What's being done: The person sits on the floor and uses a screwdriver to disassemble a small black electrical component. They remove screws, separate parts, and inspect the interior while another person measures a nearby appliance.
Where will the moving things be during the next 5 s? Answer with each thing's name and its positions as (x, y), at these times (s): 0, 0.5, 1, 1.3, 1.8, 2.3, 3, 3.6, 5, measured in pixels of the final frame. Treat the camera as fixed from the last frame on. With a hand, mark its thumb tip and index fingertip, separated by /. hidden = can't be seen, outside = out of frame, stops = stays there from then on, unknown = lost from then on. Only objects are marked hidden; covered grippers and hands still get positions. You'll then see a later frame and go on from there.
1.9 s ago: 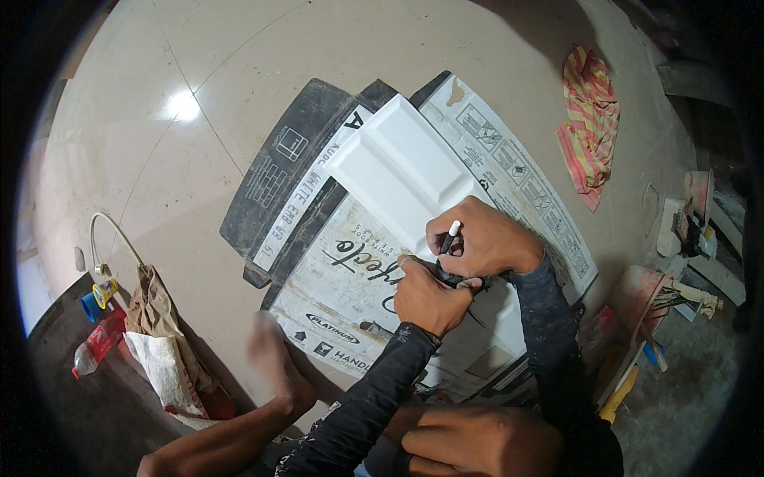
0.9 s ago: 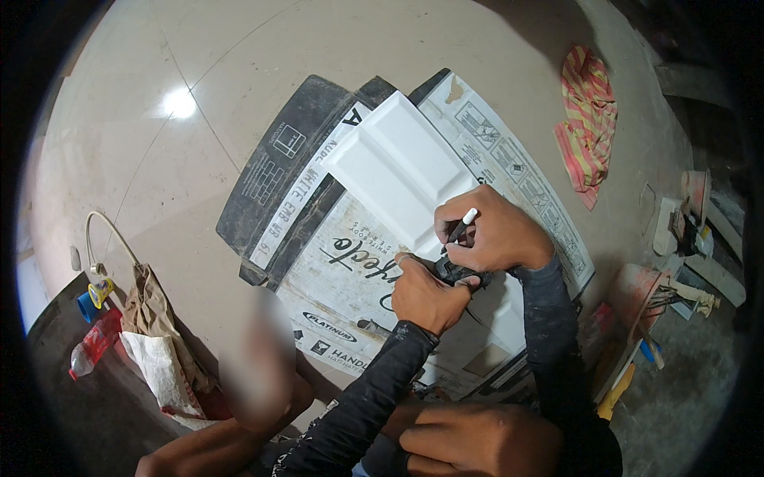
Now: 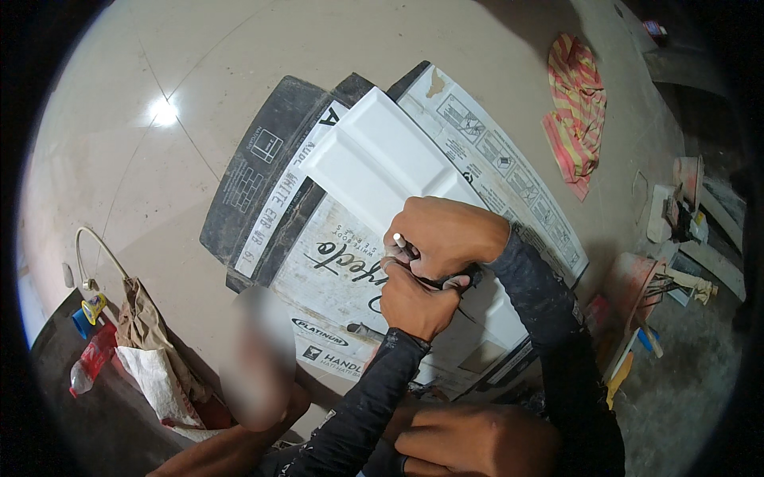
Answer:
black plastic electrical box: (454, 279) (452, 278) (446, 258) (450, 261) (446, 258) (450, 270) (590, 263) (555, 229) hidden
black and white marker pen: (406, 247) (407, 241) (524, 218) (472, 259) (450, 254) (458, 255) (610, 258) hidden (591, 309)
left hand: (462, 275)/(406, 270) (465, 275)/(408, 272) (452, 266)/(414, 267) (439, 250)/(417, 247) (437, 244)/(432, 238) (366, 243)/(371, 234) (341, 228)/(354, 212) (190, 340)/(194, 334) (389, 359)/(389, 348)
right hand: (420, 257)/(410, 252) (421, 253)/(416, 246) (505, 242)/(497, 234) (455, 292)/(474, 243) (454, 273)/(459, 247) (452, 276)/(463, 250) (580, 257)/(609, 236) (545, 233)/(569, 212) (608, 276)/(581, 299)

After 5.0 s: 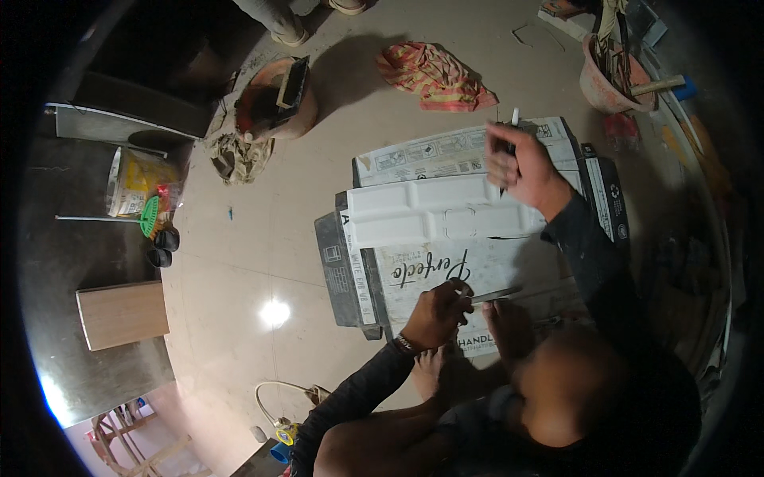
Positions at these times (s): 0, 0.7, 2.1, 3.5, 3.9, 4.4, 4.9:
black and white marker pen: (511, 145) (533, 175) (475, 238) (560, 250) (515, 238) (558, 226) (588, 218)
left hand: (468, 299)/(469, 296) (466, 286)/(464, 285) (468, 280)/(471, 279) (532, 278)/(531, 272) (489, 265)/(493, 259) (488, 163)/(501, 119) (514, 164)/(513, 135)
right hand: (489, 124)/(492, 151) (518, 164)/(515, 175) (466, 212)/(478, 242) (564, 218)/(561, 251) (513, 207)/(520, 241) (609, 218)/(615, 212) (552, 331)/(569, 312)

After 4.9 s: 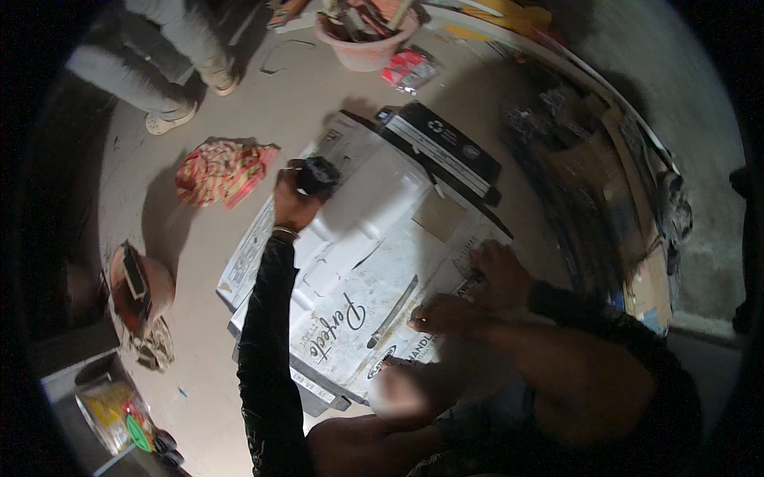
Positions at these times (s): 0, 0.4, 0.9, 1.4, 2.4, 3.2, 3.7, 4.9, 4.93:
black plastic electrical box: (316, 178) (290, 257) (240, 344) (225, 372) (221, 390) (231, 397) (234, 404) (244, 410) (243, 410)
orange-handled scissors: (475, 277) (474, 275) (473, 271) (434, 250) (310, 325) (314, 333) (314, 335) (321, 341) (321, 341)
left hand: (328, 189)/(308, 166) (337, 271)/(284, 225) (275, 353)/(247, 285) (223, 369)/(219, 305) (265, 361)/(220, 372) (283, 374)/(243, 387) (274, 368)/(218, 377) (285, 376)/(228, 381) (284, 375)/(227, 381)
right hand: (480, 285)/(480, 257) (488, 282)/(491, 254) (479, 283)/(481, 294) (438, 282)/(441, 277) (310, 352)/(318, 334) (317, 361)/(320, 340) (315, 357)/(323, 339) (323, 359)/(332, 346) (321, 359)/(331, 346)

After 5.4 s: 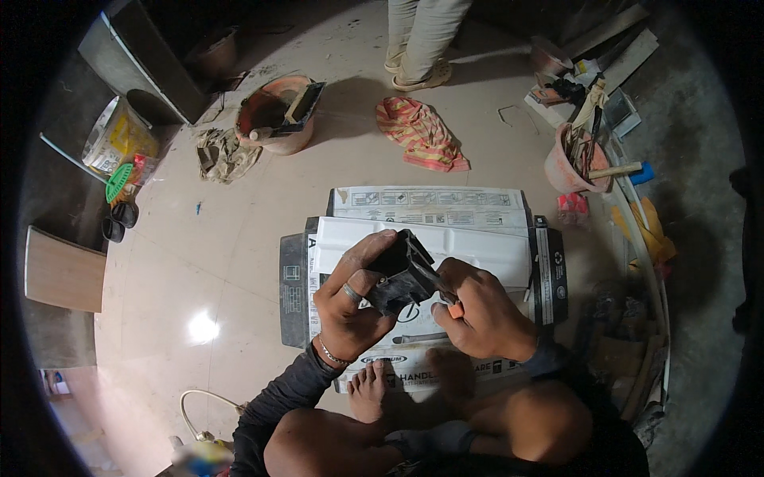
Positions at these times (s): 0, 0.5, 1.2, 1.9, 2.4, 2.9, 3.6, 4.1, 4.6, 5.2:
black plastic electrical box: (401, 273) (394, 275) (402, 273) (385, 274) (369, 269) (379, 283) (335, 262) (370, 282) (332, 251) (345, 270)
orange-handled scissors: (445, 292) (443, 292) (442, 284) (437, 294) (444, 281) (479, 272) (471, 274) (454, 287) (460, 268) (417, 299)
left hand: (406, 289)/(389, 270) (401, 290)/(385, 251) (398, 293)/(385, 274) (404, 293)/(374, 261) (402, 285)/(361, 254) (394, 307)/(359, 288) (372, 285)/(338, 247) (382, 312)/(358, 271) (367, 260)/(324, 226) (370, 308)/(312, 240)
right hand: (442, 301)/(452, 294) (435, 302)/(447, 298) (435, 299)/(449, 295) (428, 316)/(436, 306) (427, 301)/(444, 302) (433, 294)/(436, 261) (442, 310)/(445, 291) (414, 302)/(419, 276) (429, 283)/(435, 256) (408, 307)/(415, 288)

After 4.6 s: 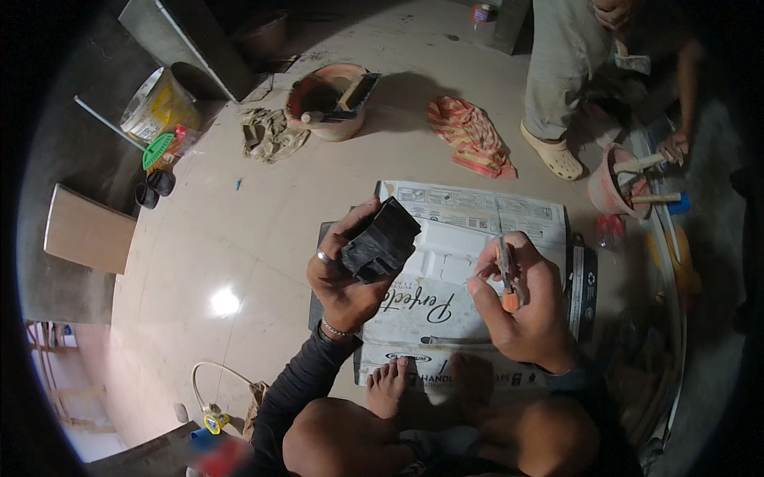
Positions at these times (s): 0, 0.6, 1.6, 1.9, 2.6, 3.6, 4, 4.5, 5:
black plastic electrical box: (381, 242) (396, 263) (384, 251) (386, 252) (469, 335) (470, 321) (460, 330) (451, 324) (426, 296)
orange-handled scissors: (507, 275) (460, 301) (494, 287) (482, 286) (535, 232) (524, 251) (514, 262) (544, 249) (524, 259)
left hand: (414, 256)/(376, 216) (414, 305)/(366, 229) (416, 265)/(372, 225) (410, 262)/(368, 220) (453, 353)/(491, 305) (466, 348)/(490, 293) (452, 345)/(466, 314) (442, 345)/(468, 308) (479, 299)/(458, 267)
right hand: (475, 287)/(485, 260) (449, 308)/(459, 290) (467, 303)/(483, 288) (467, 301)/(481, 291) (523, 225)/(498, 248) (495, 268)/(480, 252) (480, 289)/(469, 276) (540, 247)/(508, 223) (522, 272)/(487, 244)

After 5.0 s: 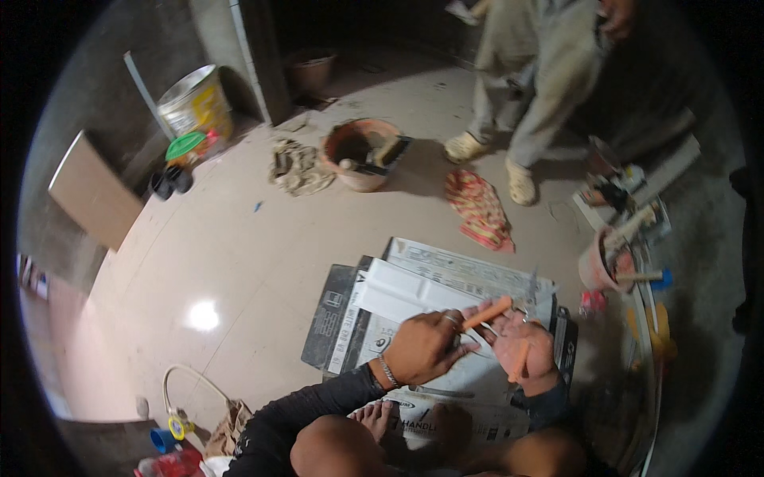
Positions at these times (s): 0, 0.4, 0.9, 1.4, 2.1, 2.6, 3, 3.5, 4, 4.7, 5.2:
black plastic electrical box: (432, 340) (417, 313) (394, 273) (402, 283) (417, 310) (415, 316) (429, 307) (444, 309) (413, 297) (426, 303) (428, 299)
orange-handled scissors: (519, 317) (513, 322) (502, 328) (458, 320) (465, 344) (464, 350) (469, 341) (502, 300) (473, 320) (463, 326) (462, 321)
left hand: (476, 349)/(461, 320) (471, 337)/(456, 324) (381, 268)/(375, 271) (379, 302)/(369, 286) (412, 350)/(385, 335) (413, 365)/(383, 349) (428, 344)/(403, 332) (460, 348)/(444, 293) (426, 294)/(392, 282) (441, 301)/(402, 308) (443, 301)/(412, 304)
right hand: (517, 328)/(489, 303) (503, 334)/(481, 309) (476, 337)/(484, 341) (434, 352)/(467, 340) (447, 371)/(474, 358) (442, 375)/(466, 351) (452, 360)/(473, 353) (474, 324)/(467, 306) (463, 340)/(478, 328) (449, 347)/(468, 340) (457, 340)/(473, 339)

